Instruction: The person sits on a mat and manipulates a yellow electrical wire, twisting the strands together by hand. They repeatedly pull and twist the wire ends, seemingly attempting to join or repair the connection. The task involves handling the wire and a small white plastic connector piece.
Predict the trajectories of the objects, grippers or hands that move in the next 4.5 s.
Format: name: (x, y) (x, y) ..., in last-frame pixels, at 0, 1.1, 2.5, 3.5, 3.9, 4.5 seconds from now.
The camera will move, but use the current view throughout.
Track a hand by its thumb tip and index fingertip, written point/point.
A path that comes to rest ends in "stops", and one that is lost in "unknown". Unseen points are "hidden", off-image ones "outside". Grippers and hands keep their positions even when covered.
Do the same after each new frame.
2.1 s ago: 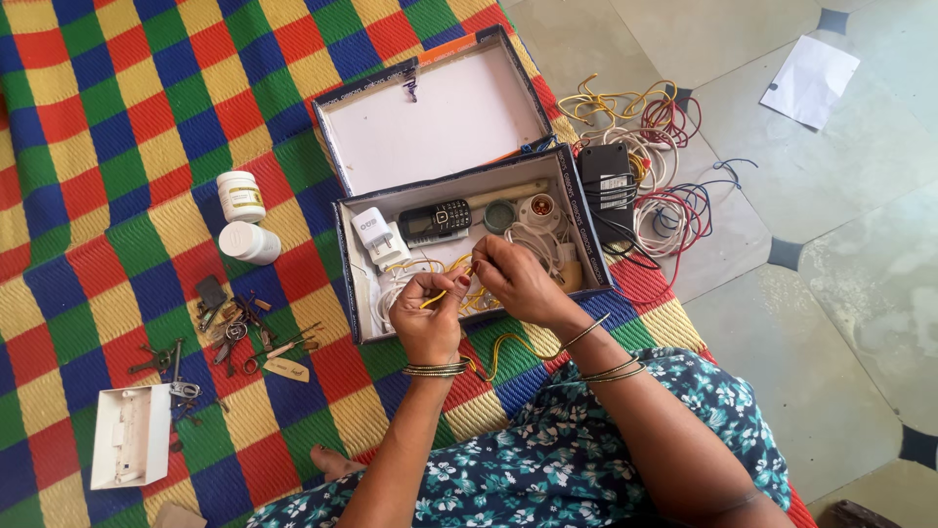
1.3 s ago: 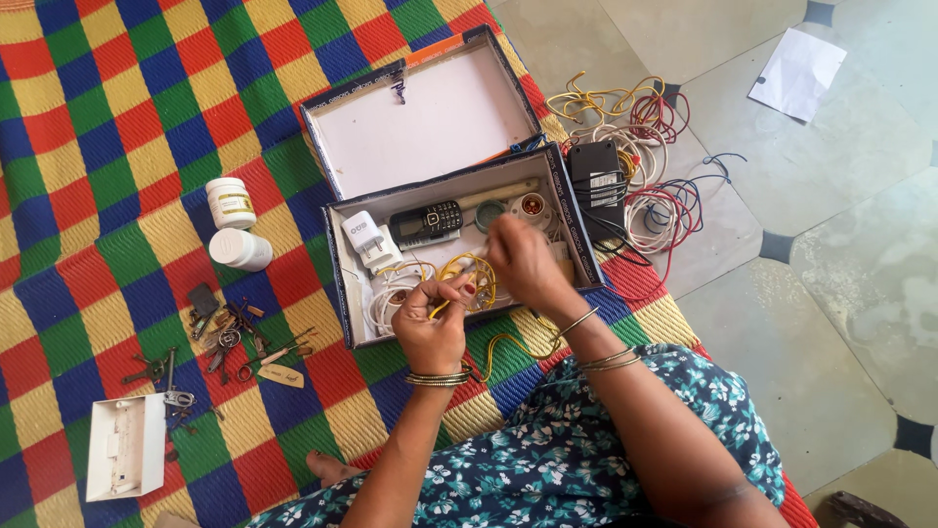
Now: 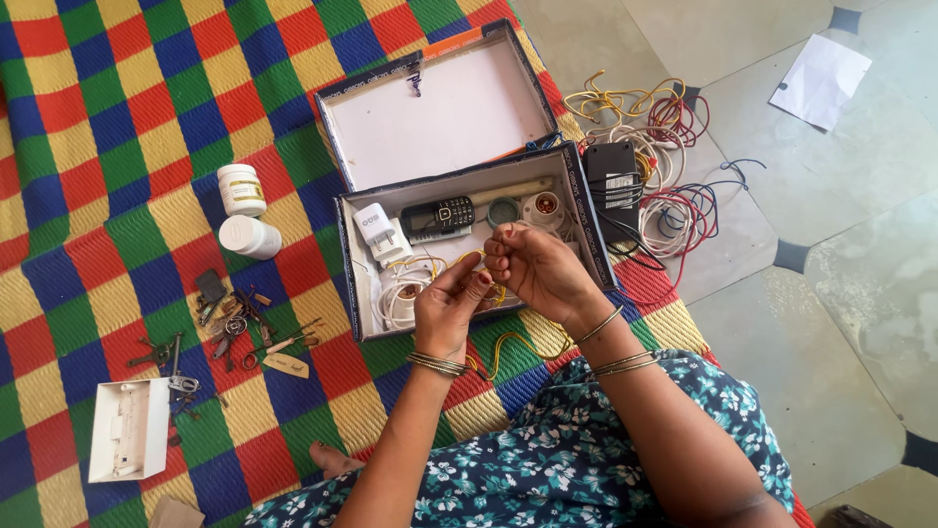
left hand: (485, 280)/(479, 257) (467, 275)/(466, 266) (457, 268)/(459, 264) (441, 270)/(442, 266) (456, 270)/(453, 268) (459, 277)/(464, 277)
right hand: (510, 231)/(504, 240) (499, 242)/(493, 251) (480, 265)/(476, 258) (499, 240)/(495, 237) (470, 275)/(464, 265) (471, 265)/(472, 260)

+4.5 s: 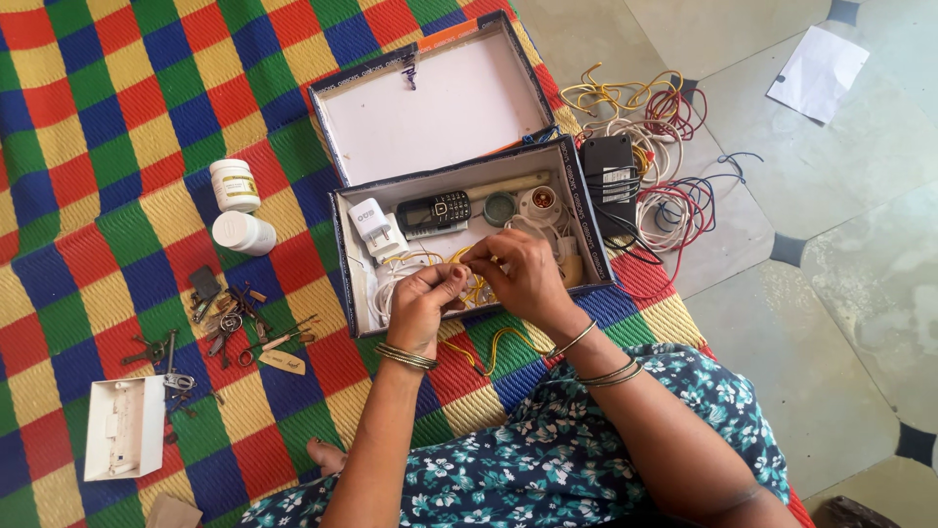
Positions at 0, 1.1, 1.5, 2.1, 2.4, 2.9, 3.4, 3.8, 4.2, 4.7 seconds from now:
left hand: (459, 274)/(465, 274) (461, 273)/(466, 267) (459, 267)/(468, 270) (459, 269)/(459, 263) (464, 270)/(461, 265) (459, 272)/(459, 272) (453, 268)/(457, 271) (457, 264)/(461, 268) (467, 262)/(474, 257) (464, 264)/(466, 253)
right hand: (471, 262)/(472, 257) (476, 266)/(476, 262) (479, 248)/(463, 234) (472, 272)/(472, 261) (472, 265)/(471, 258) (480, 265)/(477, 257) (533, 212)/(531, 200) (527, 215)/(512, 214) (566, 188)/(530, 184) (503, 244)/(498, 224)

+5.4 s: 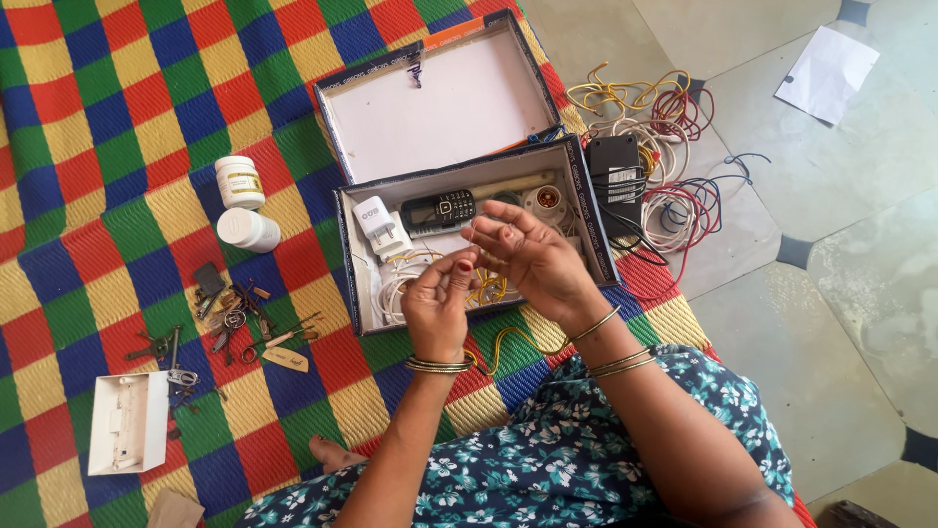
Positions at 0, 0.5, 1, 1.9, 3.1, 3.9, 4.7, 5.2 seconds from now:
yellow electrical wire: (485, 280) (467, 269) (468, 266) (483, 278) (468, 279) (481, 272) stops
left hand: (466, 263)/(469, 252) (488, 275)/(498, 268) (477, 272)/(484, 263) (463, 269)/(467, 270) (439, 259)/(447, 259) (487, 282)/(486, 279) (468, 268)/(463, 261) (459, 258)/(453, 246)
right hand: (507, 229)/(487, 209) (511, 236)/(502, 218) (519, 234)/(515, 219) (501, 258)/(486, 233) (477, 279)/(473, 273) (495, 245)/(495, 245) (487, 260)/(489, 263) (496, 244)/(502, 245)

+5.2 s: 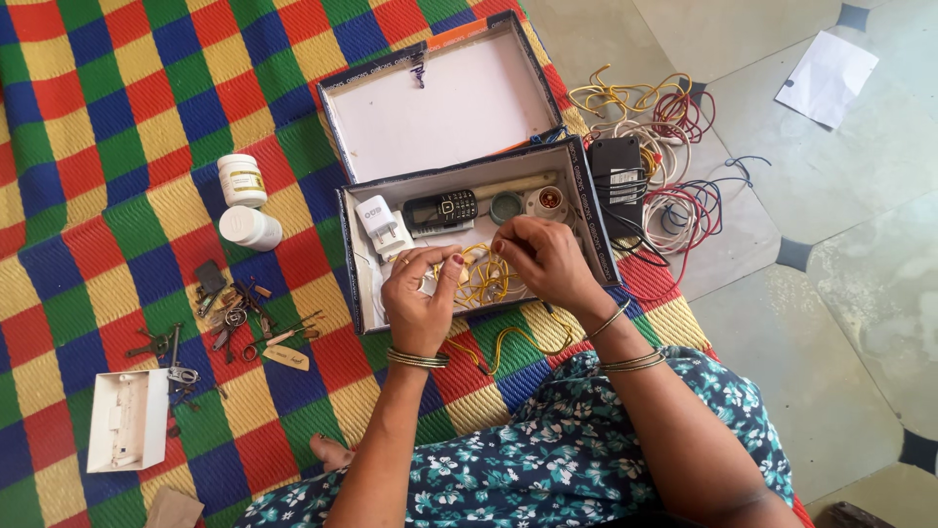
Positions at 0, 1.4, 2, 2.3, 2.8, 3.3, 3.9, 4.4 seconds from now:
left hand: (460, 257)/(455, 245) (480, 274)/(479, 264) (452, 261)/(462, 262) (463, 270)/(464, 266) (467, 264)/(467, 267) (464, 269)/(466, 265) (481, 272)/(478, 274) (469, 268)/(475, 268)
right hand: (498, 243)/(503, 244) (491, 257)/(489, 254) (484, 267)/(479, 266) (482, 262)/(481, 263) (484, 267)/(485, 269) (480, 268)/(480, 273) (503, 234)/(503, 247) (488, 258)/(474, 245)

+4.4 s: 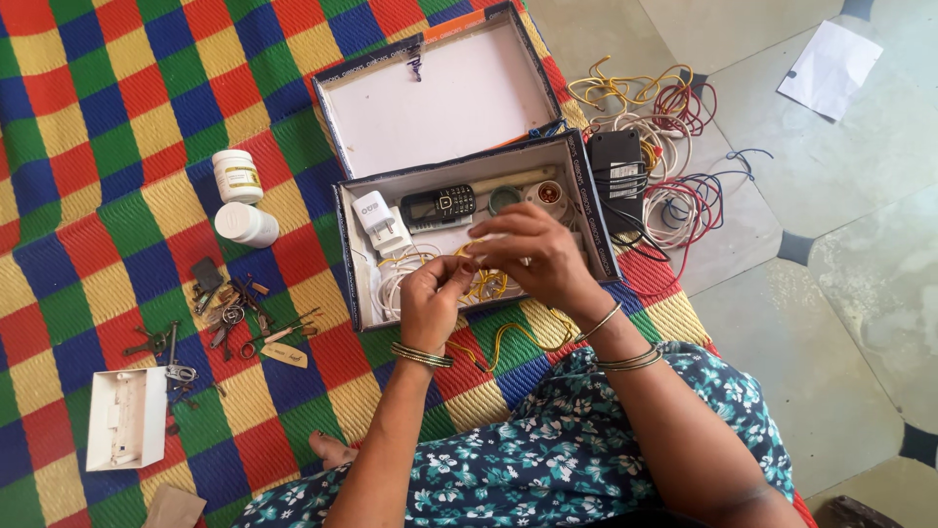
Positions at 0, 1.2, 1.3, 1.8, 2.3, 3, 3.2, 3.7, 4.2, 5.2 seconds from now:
left hand: (468, 267)/(473, 268) (444, 254)/(441, 258) (433, 252)/(434, 255) (473, 265)/(472, 253) (474, 268)/(474, 263) (449, 255)/(448, 250) (458, 259)/(454, 254) (465, 261)/(462, 250) (470, 268)/(468, 254) (460, 262)/(465, 258)
right hand: (487, 258)/(473, 245) (496, 267)/(493, 263) (493, 268)/(491, 266) (489, 271)/(489, 267) (486, 262)/(485, 251) (488, 268)/(480, 231) (478, 268)/(470, 236) (476, 263)/(476, 213) (482, 258)/(480, 248) (474, 273)/(473, 244)

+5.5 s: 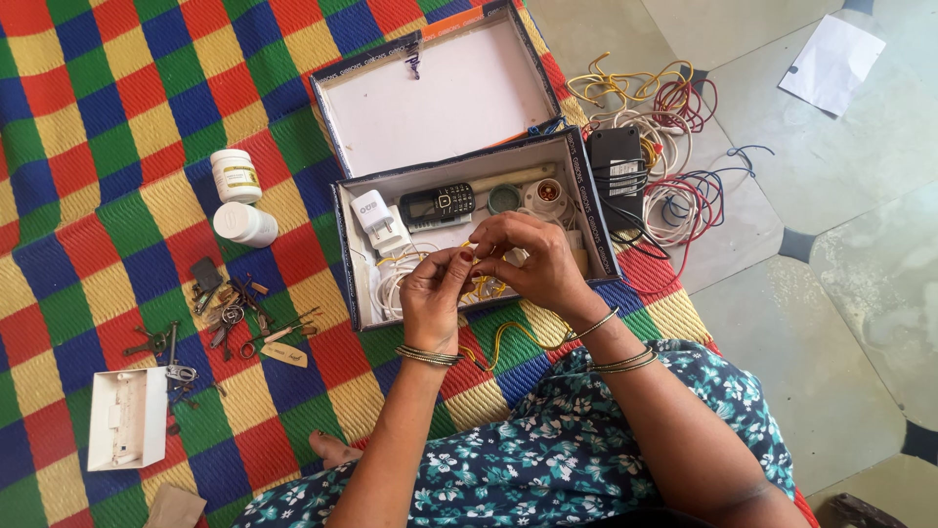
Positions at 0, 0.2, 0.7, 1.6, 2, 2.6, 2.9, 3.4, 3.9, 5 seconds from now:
left hand: (464, 260)/(468, 254) (463, 259)/(467, 254) (472, 270)/(475, 263) (474, 265)/(471, 246) (458, 266)/(462, 262) (468, 266)/(469, 258) (472, 275)/(469, 268) (471, 267)/(468, 266) (473, 272)/(475, 272) (465, 265)/(460, 257)
right hand: (476, 267)/(485, 248) (480, 263)/(488, 254) (487, 262)/(496, 261) (492, 259)/(495, 260) (485, 266)/(491, 265) (486, 258)/(478, 241) (482, 262)/(483, 253) (524, 220)/(521, 210) (487, 264)/(483, 254) (491, 252)/(490, 250)

